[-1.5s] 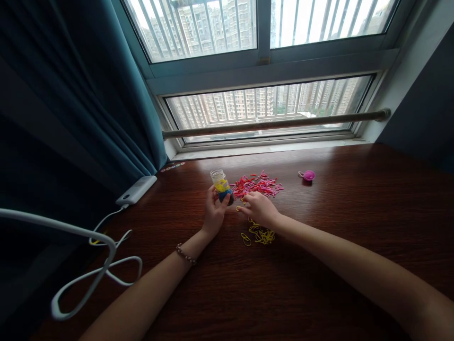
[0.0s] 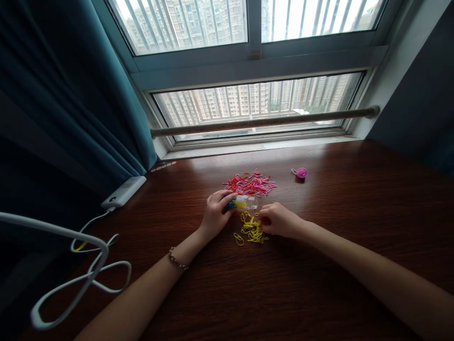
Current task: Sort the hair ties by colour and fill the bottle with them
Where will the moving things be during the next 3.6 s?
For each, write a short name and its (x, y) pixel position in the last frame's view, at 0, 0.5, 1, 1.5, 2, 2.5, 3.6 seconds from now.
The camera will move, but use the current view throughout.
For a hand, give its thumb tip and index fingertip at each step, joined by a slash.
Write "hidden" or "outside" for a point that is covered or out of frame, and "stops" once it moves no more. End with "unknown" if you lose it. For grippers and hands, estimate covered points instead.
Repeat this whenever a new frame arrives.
small clear plastic bottle: (242, 203) (245, 205) (244, 204) (243, 205) (241, 201) (244, 204) (270, 192)
small bunch of yellow hair ties: (260, 220) (261, 203) (258, 202) (256, 203) hidden hidden hidden
left hand: (234, 208)/(238, 195) (239, 212)/(242, 198) (241, 213)/(242, 198) (240, 213)/(241, 198) (240, 212)/(239, 196) (241, 214)/(241, 198) (247, 223)/(247, 208)
right hand: (265, 225)/(262, 228) (263, 206)/(262, 205) (264, 201)/(260, 200) (263, 201)/(260, 199) (262, 206)/(254, 193) (260, 206)/(258, 194) (276, 209)/(274, 188)

